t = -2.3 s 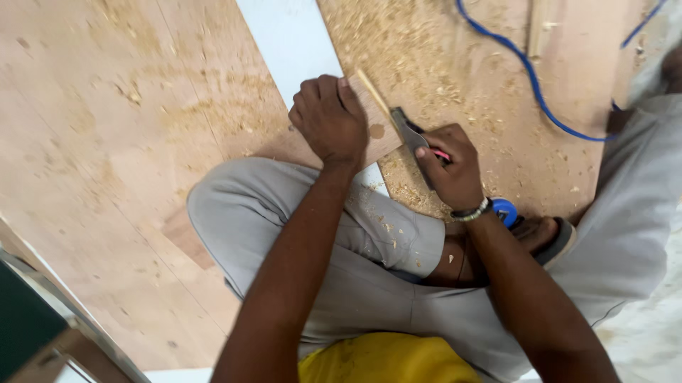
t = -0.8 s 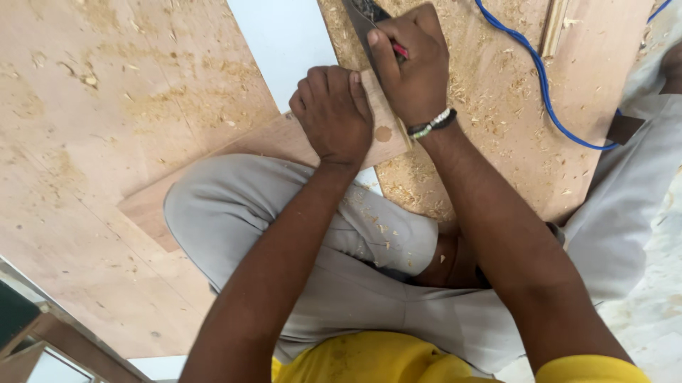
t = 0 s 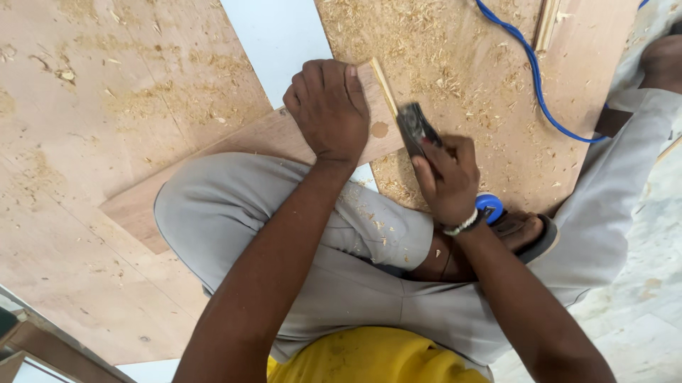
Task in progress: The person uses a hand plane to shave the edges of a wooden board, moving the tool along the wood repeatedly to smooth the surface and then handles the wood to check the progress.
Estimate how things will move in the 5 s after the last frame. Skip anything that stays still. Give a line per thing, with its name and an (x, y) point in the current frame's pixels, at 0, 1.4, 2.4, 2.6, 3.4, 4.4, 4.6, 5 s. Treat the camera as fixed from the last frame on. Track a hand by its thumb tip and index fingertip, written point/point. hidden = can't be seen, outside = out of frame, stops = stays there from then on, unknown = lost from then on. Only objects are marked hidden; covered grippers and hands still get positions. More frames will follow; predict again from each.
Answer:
metal hand plane: (420, 136) (461, 160) (413, 122) (378, 28) (407, 141) (475, 178) (468, 183) (473, 177)
plywood board with a hole: (261, 139) (264, 139) (239, 143) (238, 141) (229, 144) (265, 160) (281, 146) (290, 176)
left hand: (351, 68)/(344, 71) (365, 51)/(345, 49) (352, 80)/(333, 52) (358, 86)/(326, 49) (346, 86)/(319, 50) (377, 151)/(388, 142) (357, 170)/(373, 149) (366, 177)/(384, 132)
right hand: (413, 157)/(423, 138) (489, 164)/(445, 159) (411, 142)/(416, 128) (381, 56)/(385, 49) (401, 153)/(407, 138) (519, 181)/(471, 171) (503, 183)/(461, 167) (502, 177)/(475, 155)

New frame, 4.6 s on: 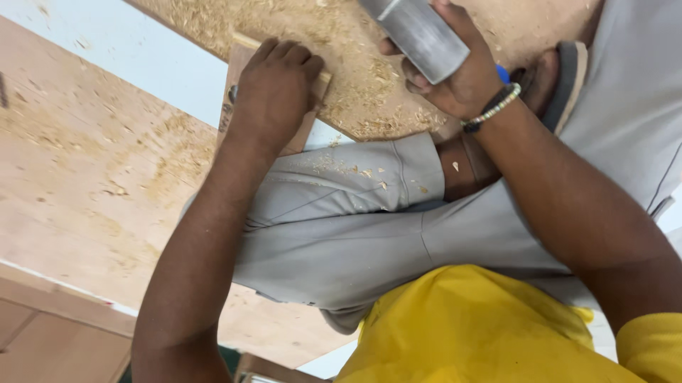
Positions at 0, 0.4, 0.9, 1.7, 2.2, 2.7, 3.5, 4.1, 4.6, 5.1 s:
metal hand plane: (416, 30) (418, 19) (414, 2) (346, 37) (314, 2) (405, 19) (349, 33) (313, 7) (327, 25) (335, 31)
plywood board with a hole: (227, 119) (242, 139) (252, 126) (278, 112) (225, 122) (227, 119) (226, 110) (226, 115) (220, 114) (217, 112)
left hand: (314, 101)/(315, 71) (332, 102)/(311, 47) (320, 102)/(312, 49) (288, 55)/(250, 25) (293, 54)/(251, 39) (267, 11)/(240, 14) (259, 7)/(248, 1) (249, 9)/(234, 13) (248, 6)/(237, 3) (248, 7)/(238, 1)
right hand: outside/(398, 19) outside outside (357, 71)/(352, 41) (327, 29)/(325, 11) outside/(411, 11) (352, 42)/(348, 29) (321, 17)/(321, 7) (334, 37)/(333, 24) (333, 40)/(332, 27)

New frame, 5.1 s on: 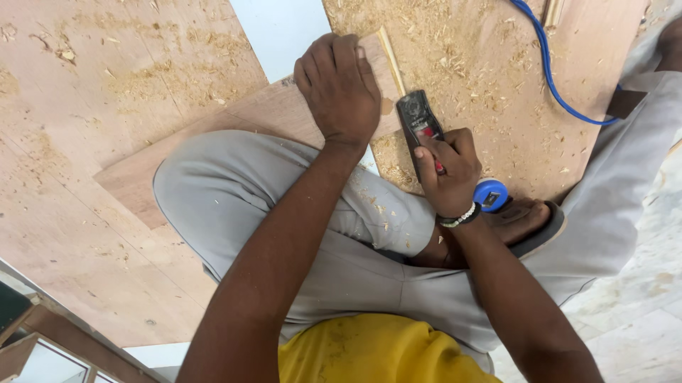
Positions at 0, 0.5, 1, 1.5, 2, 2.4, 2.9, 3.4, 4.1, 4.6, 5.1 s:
metal hand plane: (421, 129) (418, 116) (402, 87) (400, 56) (425, 120) (390, 62) (387, 36) outside (393, 44) hidden hidden
plywood board with a hole: (259, 116) (260, 114) (268, 120) (282, 120) (292, 126) (296, 129) (304, 128) (310, 129) (286, 124) hidden hidden
left hand: (360, 52)/(353, 38) (361, 51)/(355, 38) (359, 53)/(350, 42) (358, 54)/(349, 45) (363, 56)/(350, 49) (365, 63)/(353, 55) (369, 60)/(355, 53) (377, 63)/(364, 52) (428, 81)/(420, 73) unknown
right hand: (416, 135)/(420, 123) (425, 130)/(423, 119) (412, 96)/(409, 96) (402, 75)/(406, 59) (425, 128)/(432, 135) (391, 70)/(407, 87) (384, 50)/(399, 59) (365, 16)/(387, 26) (389, 72)/(388, 75) (368, 145)/(356, 157) (412, 161)/(398, 161)

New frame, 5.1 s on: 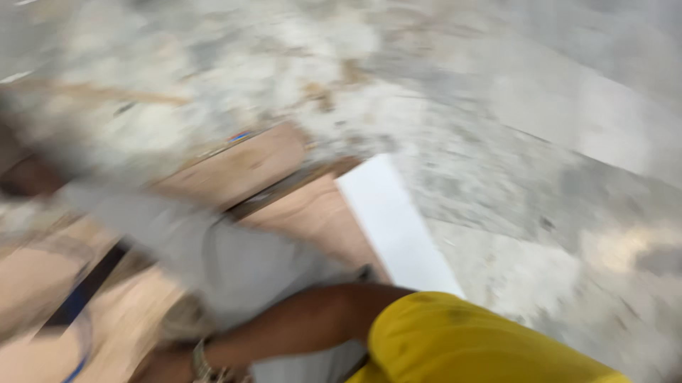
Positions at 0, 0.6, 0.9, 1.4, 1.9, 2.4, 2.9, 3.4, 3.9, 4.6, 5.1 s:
metal hand plane: hidden (153, 352) (149, 349) (142, 358) (142, 353) (145, 341) outside outside outside outside outside
left hand: (118, 353)/(121, 359) outside outside outside outside outside outside outside outside stops
right hand: (204, 341)/(213, 344) (129, 338)/(146, 347) (124, 336)/(140, 344) (121, 341)/(133, 351) (125, 335)/(137, 347) (128, 322)/(130, 330) outside outside outside outside outside

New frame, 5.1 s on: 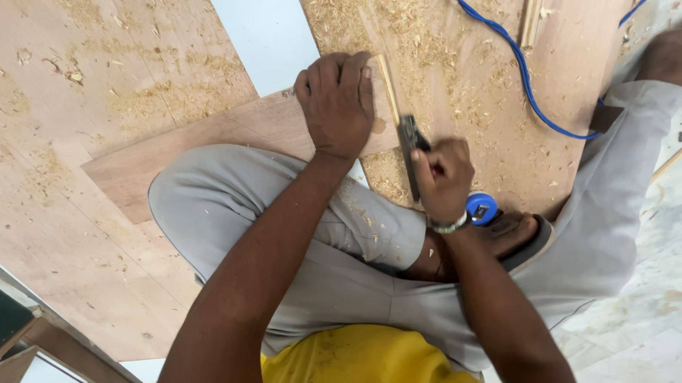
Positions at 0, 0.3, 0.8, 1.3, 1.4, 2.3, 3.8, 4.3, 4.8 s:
metal hand plane: (412, 152) (383, 30) (384, 59) (396, 79) (395, 32) (478, 167) (441, 169) (418, 145) (418, 137)
plywood board with a hole: (245, 130) (246, 128) (250, 131) (251, 129) (259, 135) (276, 158) (275, 149) (261, 134) (263, 134)
left hand: (366, 72)/(363, 55) (369, 74)/(367, 55) (365, 69)/(359, 51) (367, 71)/(360, 57) (379, 85)/(378, 67) (380, 97)/(382, 73) (363, 91)/(350, 76) (365, 77)/(356, 65) (355, 66)/(349, 56)
right hand: (412, 140)/(427, 156) (389, 32)/(413, 60) (392, 54)/(414, 78) (403, 77)/(421, 96) (408, 13)/(425, 37) (515, 157)/(486, 148) (445, 171)/(450, 161) (410, 156)/(418, 150) (409, 144)/(418, 138)

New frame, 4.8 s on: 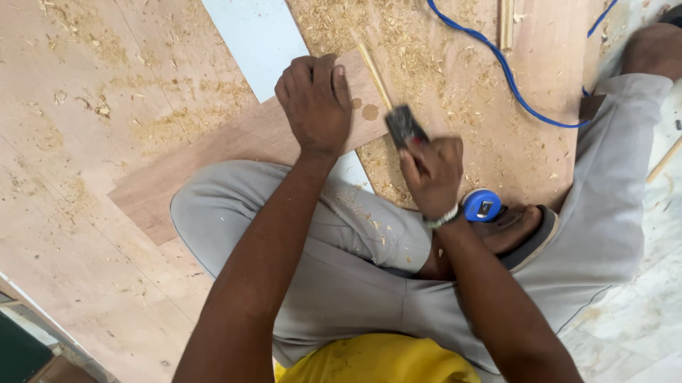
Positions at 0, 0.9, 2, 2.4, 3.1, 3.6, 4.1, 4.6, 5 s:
metal hand plane: (407, 135) (384, 65) (459, 164) (455, 168) (447, 169) (450, 152) (435, 165) (409, 154) (455, 78)
plywood board with a hole: (252, 143) (240, 139) (251, 146) (241, 155) (244, 165) (216, 146) (215, 174) (237, 168) (238, 158)
left hand: (339, 69)/(332, 60) (345, 70)/(338, 58) (367, 85)/(346, 64) (361, 69)/(347, 61) (362, 179)/(358, 150) (359, 166)/(353, 136) (354, 135)/(349, 101) (359, 114)/(357, 108) (358, 121)/(357, 113)
right hand: (399, 143)/(407, 136) (382, 87)/(390, 82) (481, 159)/(468, 153) (471, 159)/(461, 154) (470, 182)/(442, 156) (472, 165)/(454, 136) (439, 180)/(440, 163) (414, 160)/(419, 149) (453, 101)/(459, 91)

